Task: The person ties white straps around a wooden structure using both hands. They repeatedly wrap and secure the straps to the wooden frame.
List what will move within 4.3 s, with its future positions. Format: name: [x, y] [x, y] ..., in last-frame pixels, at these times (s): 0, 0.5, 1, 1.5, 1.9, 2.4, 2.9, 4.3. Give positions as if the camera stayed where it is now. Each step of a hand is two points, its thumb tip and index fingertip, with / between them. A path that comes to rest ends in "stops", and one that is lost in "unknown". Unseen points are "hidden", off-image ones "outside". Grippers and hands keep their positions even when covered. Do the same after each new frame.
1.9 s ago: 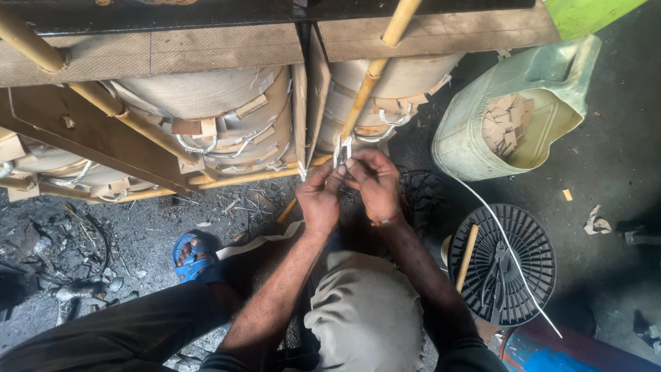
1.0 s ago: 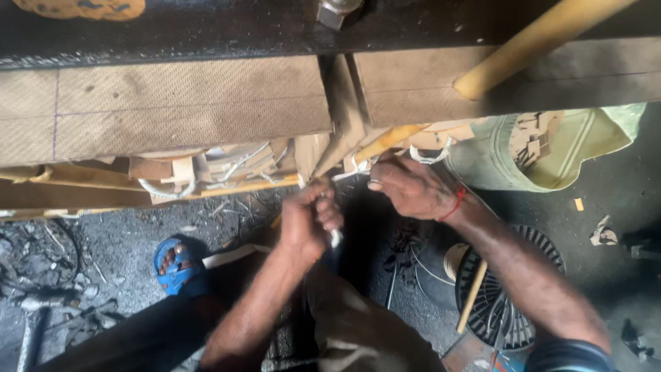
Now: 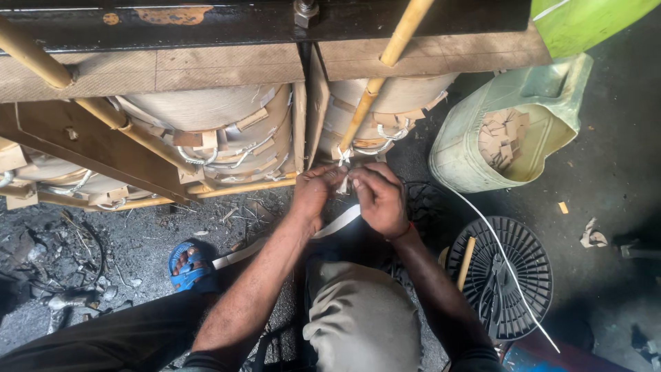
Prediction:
white cloth strap: [339, 222] [263, 230] [338, 197] [353, 216] [360, 192] [361, 217] [281, 252] [278, 213]
dark metal cutting pliers: [494, 284] [494, 284] hidden hidden hidden [507, 273] [498, 272] [373, 166]
left hand: [342, 171]/[346, 168] [334, 175]/[343, 169] [332, 174]/[333, 175] [355, 188]/[351, 179] [348, 174]/[343, 169] [363, 161]/[362, 169] [350, 161]/[349, 177] [342, 164]/[345, 167]
right hand: [358, 182]/[355, 174] [348, 170]/[346, 159] [370, 152]/[362, 144] [375, 186]/[370, 189] [366, 183]/[363, 178] [487, 281]/[505, 279] [492, 287]/[506, 288] [373, 183]/[391, 158]

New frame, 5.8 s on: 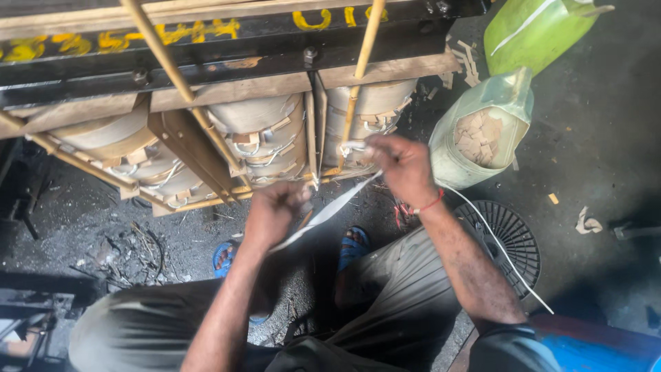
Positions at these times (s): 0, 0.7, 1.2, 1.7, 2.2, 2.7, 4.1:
white cloth strap: [328, 210] [289, 220] [375, 159] [342, 172] [347, 154] [360, 193] [350, 191]
left hand: [312, 193]/[309, 187] [340, 97]/[350, 97] [315, 103]/[318, 105] [372, 91]/[368, 95] [354, 71]/[348, 38] [348, 94]/[347, 87] [348, 104]/[350, 110]
right hand: [371, 151]/[369, 141] [361, 95]/[355, 97] [386, 102]/[378, 95] [380, 92]/[374, 78] [378, 67]/[374, 35] [375, 113]/[370, 109] [360, 20]/[368, 16]

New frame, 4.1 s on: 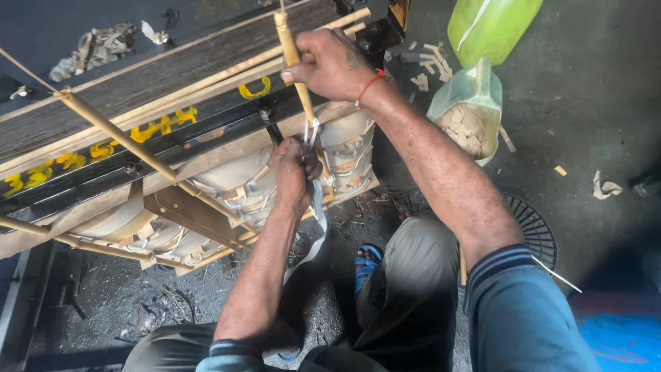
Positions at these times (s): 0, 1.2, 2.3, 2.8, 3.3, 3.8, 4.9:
white cloth strap: [320, 222] [300, 226] [313, 133] [269, 221] [321, 182] [333, 168] [340, 176]
left hand: [301, 145]/[303, 150] [303, 137]/[311, 144] [311, 142]/[302, 137] [315, 143]/[322, 151] [313, 130]/[323, 131] [324, 131]/[329, 128] [324, 139]/[327, 131]
right hand: [289, 76]/[296, 70] [325, 141]/[324, 134] [316, 145]/[315, 136] [325, 127]/[339, 140] [330, 137]/[344, 136] [336, 144]/[333, 132] [327, 135]/[318, 128]

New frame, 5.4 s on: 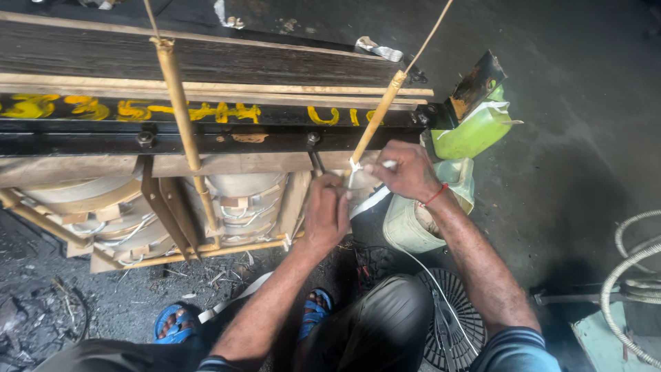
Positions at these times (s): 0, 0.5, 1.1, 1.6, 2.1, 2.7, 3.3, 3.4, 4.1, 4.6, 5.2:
white cloth strap: [370, 202] [367, 208] [328, 284] [324, 278] [318, 267] [318, 258] [233, 306] [233, 305] [251, 310] [304, 305] [280, 302]
dark metal cutting pliers: hidden hidden [427, 320] [431, 314] [403, 218] [376, 198] [376, 193] [377, 193] [440, 303] [436, 318] [431, 336]
left hand: [348, 193]/[341, 192] [346, 194]/[344, 195] [345, 181]/[342, 194] [347, 180]/[348, 191] [343, 182]/[347, 187] [343, 187]/[350, 194] [343, 187]/[348, 195] [341, 186]/[348, 194] [325, 254]/[322, 249] [304, 265]/[305, 257] [280, 270]/[281, 263]
right hand: [366, 169]/[377, 168] [364, 169]/[380, 176] [430, 332]/[441, 326] [431, 315]/[438, 314] [403, 240]/[411, 235] [374, 211]/[369, 207] [368, 208]/[383, 196] [367, 215]/[383, 192] [423, 302]/[431, 296] [306, 283]/[305, 238] [287, 271]/[284, 264]

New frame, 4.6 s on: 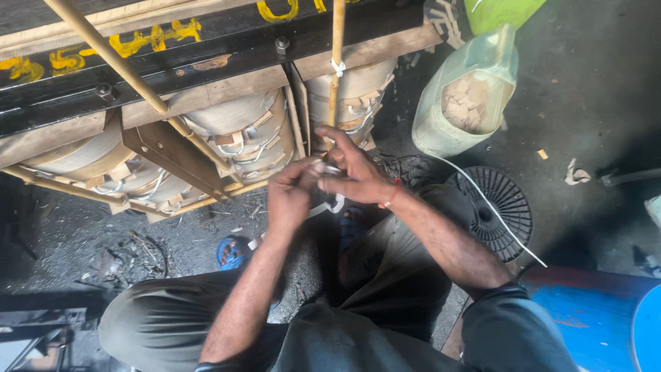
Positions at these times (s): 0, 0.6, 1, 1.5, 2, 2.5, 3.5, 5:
white cloth strap: [325, 207] [305, 206] [324, 188] [324, 185] [320, 180] [304, 189] [311, 127] [309, 110]
dark metal cutting pliers: [481, 215] [475, 232] [475, 232] [475, 232] [475, 232] [475, 232] hidden hidden
left hand: [320, 168]/[321, 161] [301, 177]/[301, 171] [305, 144]/[304, 157] [315, 124]/[302, 108] [303, 121]/[287, 94] [300, 114]/[298, 105] [314, 154]/[310, 146] [284, 122]/[288, 119]
right hand: [325, 186]/[319, 141] [307, 177]/[304, 171] [322, 156]/[319, 146] [322, 112]/[319, 104] [316, 111]/[314, 102] [317, 116]/[311, 108] [318, 131]/[314, 133] [339, 92]/[344, 96]

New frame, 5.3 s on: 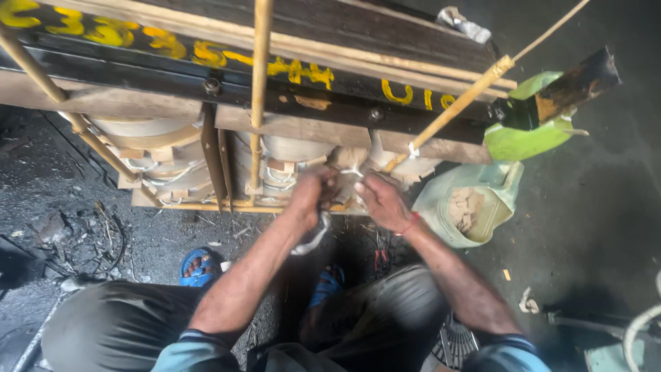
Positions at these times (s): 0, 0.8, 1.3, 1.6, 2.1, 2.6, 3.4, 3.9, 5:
white cloth strap: [315, 236] [316, 238] [330, 236] [337, 232] [345, 231] [343, 239] [352, 262] [337, 260] [314, 253]
dark metal cutting pliers: hidden hidden hidden hidden hidden hidden [452, 305] [443, 298] [378, 199]
left hand: [336, 174]/[342, 177] [346, 176]/[353, 174] [354, 180]/[358, 182] [348, 180]/[356, 182] [354, 183]/[358, 180] [369, 194]/[364, 189] [360, 175]/[347, 180] [351, 178]/[348, 185] [353, 182]/[355, 183]
right hand: [361, 183]/[366, 187] [336, 197]/[347, 191] [363, 198]/[362, 190] [359, 182]/[367, 176] [364, 186]/[361, 176] [364, 205]/[357, 200] [466, 319]/[472, 311] [443, 301]/[452, 301] [377, 214]/[385, 211]

